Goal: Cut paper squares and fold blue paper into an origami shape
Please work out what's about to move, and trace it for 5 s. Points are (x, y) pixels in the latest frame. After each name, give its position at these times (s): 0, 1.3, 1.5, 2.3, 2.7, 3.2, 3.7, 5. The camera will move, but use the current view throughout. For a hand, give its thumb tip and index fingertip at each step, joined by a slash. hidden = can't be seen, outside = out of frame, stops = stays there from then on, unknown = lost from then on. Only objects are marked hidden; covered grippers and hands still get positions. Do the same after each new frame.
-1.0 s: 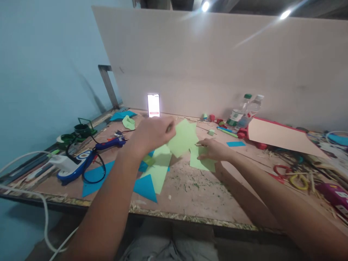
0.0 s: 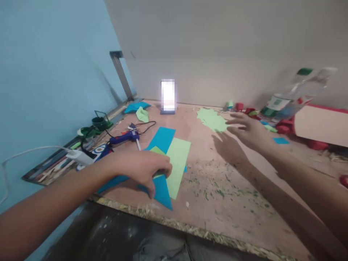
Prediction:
blue origami paper square: (162, 191) (227, 169) (233, 167) (228, 163) (231, 151) (227, 146) (218, 156) (218, 158)
left hand: (155, 188)/(162, 177) (217, 156)/(201, 157) (227, 162)/(203, 160) (211, 157)/(199, 151) (214, 169)/(218, 164) (212, 160)/(212, 159) (214, 161)/(210, 165) (212, 161)/(213, 166)

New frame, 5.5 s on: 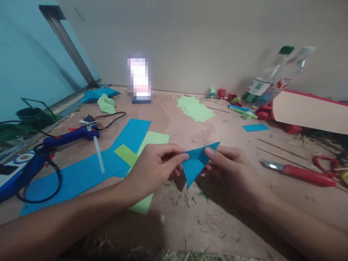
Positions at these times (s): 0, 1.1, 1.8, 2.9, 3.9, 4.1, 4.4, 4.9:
blue origami paper square: (196, 162) (195, 162) (196, 151) (192, 141) (185, 136) (197, 152) (209, 145) (200, 140)
left hand: (190, 155)/(190, 164) (190, 156)/(189, 165) (189, 149)/(186, 158) (185, 141)/(180, 150) (179, 134)/(175, 144) (193, 149)/(185, 158) (205, 170)/(191, 171) (200, 167)/(191, 186)
right hand: (205, 148)/(206, 166) (210, 140)/(210, 152) (192, 160)/(192, 173) (187, 165)/(185, 175) (189, 167)/(198, 183) (193, 159)/(193, 171) (200, 152)/(206, 169) (199, 156)/(199, 174)

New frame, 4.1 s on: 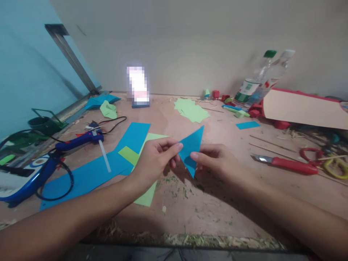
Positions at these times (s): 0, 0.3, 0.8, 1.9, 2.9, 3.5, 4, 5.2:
blue origami paper square: (191, 148) (200, 142) (193, 138) (194, 153) (193, 152) (189, 140) (188, 140) (185, 139)
left hand: (187, 146)/(181, 154) (199, 163)/(187, 165) (194, 161)/(188, 178) (195, 157)/(189, 168) (186, 148)/(185, 155) (181, 140)/(178, 150) (181, 139)/(177, 148) (177, 135)/(174, 145)
right hand: (187, 154)/(189, 165) (193, 147)/(199, 163) (192, 151)/(193, 167) (205, 136)/(206, 149) (189, 151)/(196, 165) (184, 159)/(184, 169) (184, 160)/(188, 170) (183, 166)/(187, 170)

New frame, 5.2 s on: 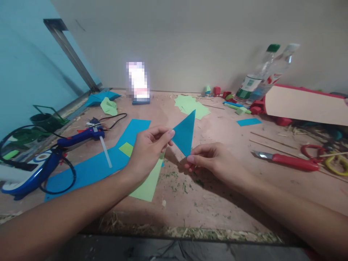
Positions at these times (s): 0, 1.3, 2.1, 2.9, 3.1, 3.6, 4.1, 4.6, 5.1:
blue origami paper square: (185, 134) (189, 136) (196, 135) (190, 140) (196, 141) (193, 145) stops
left hand: (177, 131)/(174, 141) (179, 133)/(178, 148) (199, 164)/(195, 177) (189, 146)/(182, 151) (194, 155)/(189, 157) (194, 163)/(186, 166) (190, 149)/(181, 150) (185, 142)/(176, 139) (185, 146)/(178, 143)
right hand: (183, 161)/(187, 165) (183, 158)/(187, 166) (199, 136)/(205, 149) (194, 139)/(196, 140) (192, 145)/(184, 139) (187, 154)/(185, 143) (201, 151)/(194, 142) (192, 147)/(189, 144) (195, 148)/(191, 141)

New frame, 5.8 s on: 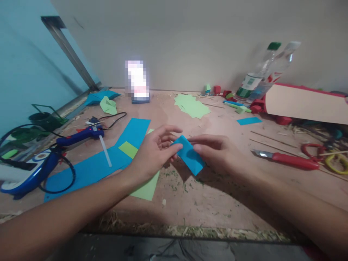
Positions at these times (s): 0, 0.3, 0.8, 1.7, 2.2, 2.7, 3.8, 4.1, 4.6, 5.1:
blue origami paper square: (189, 155) (193, 154) (193, 154) (190, 152) (189, 152) (189, 153) (192, 161) (190, 162) (191, 162) (188, 177)
left hand: (186, 144)/(182, 133) (191, 150)/(187, 138) (191, 147)/(187, 156) (187, 146)/(184, 154) (185, 144)/(180, 155) (184, 142)/(181, 154) (189, 148)/(185, 161) (188, 150)/(185, 160) (187, 147)/(183, 158) (192, 155)/(190, 161)
right hand: (192, 151)/(186, 147) (185, 156)/(183, 164) (186, 157)/(183, 162) (182, 166)/(181, 166) (185, 165)/(180, 166) (184, 166)/(179, 166) (188, 152)/(192, 161) (189, 149)/(195, 162) (188, 150)/(195, 161) (183, 164)/(192, 177)

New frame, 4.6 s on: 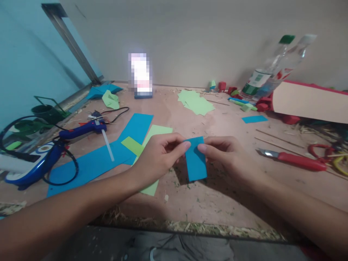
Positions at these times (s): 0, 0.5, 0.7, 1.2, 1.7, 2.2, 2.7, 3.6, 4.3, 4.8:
blue origami paper square: (196, 159) (192, 174) (183, 152) (184, 147) (192, 147) (189, 145) (191, 144) (194, 144) (193, 154) (196, 151)
left hand: (192, 144)/(188, 155) (197, 152)/(195, 158) (184, 132)/(180, 140) (175, 124)/(172, 134) (194, 158)/(196, 130) (196, 157)/(194, 132) (191, 138)/(189, 141) (183, 137)/(182, 138) (191, 146)/(191, 135) (194, 143)/(188, 152)
right hand: (193, 147)/(199, 158) (187, 161)/(196, 174) (190, 154)/(197, 170) (194, 151)/(201, 162) (202, 146)/(207, 156) (200, 136)/(193, 147) (198, 145)/(201, 149) (201, 143)/(203, 143) (190, 152)/(190, 151) (193, 148)/(196, 154)

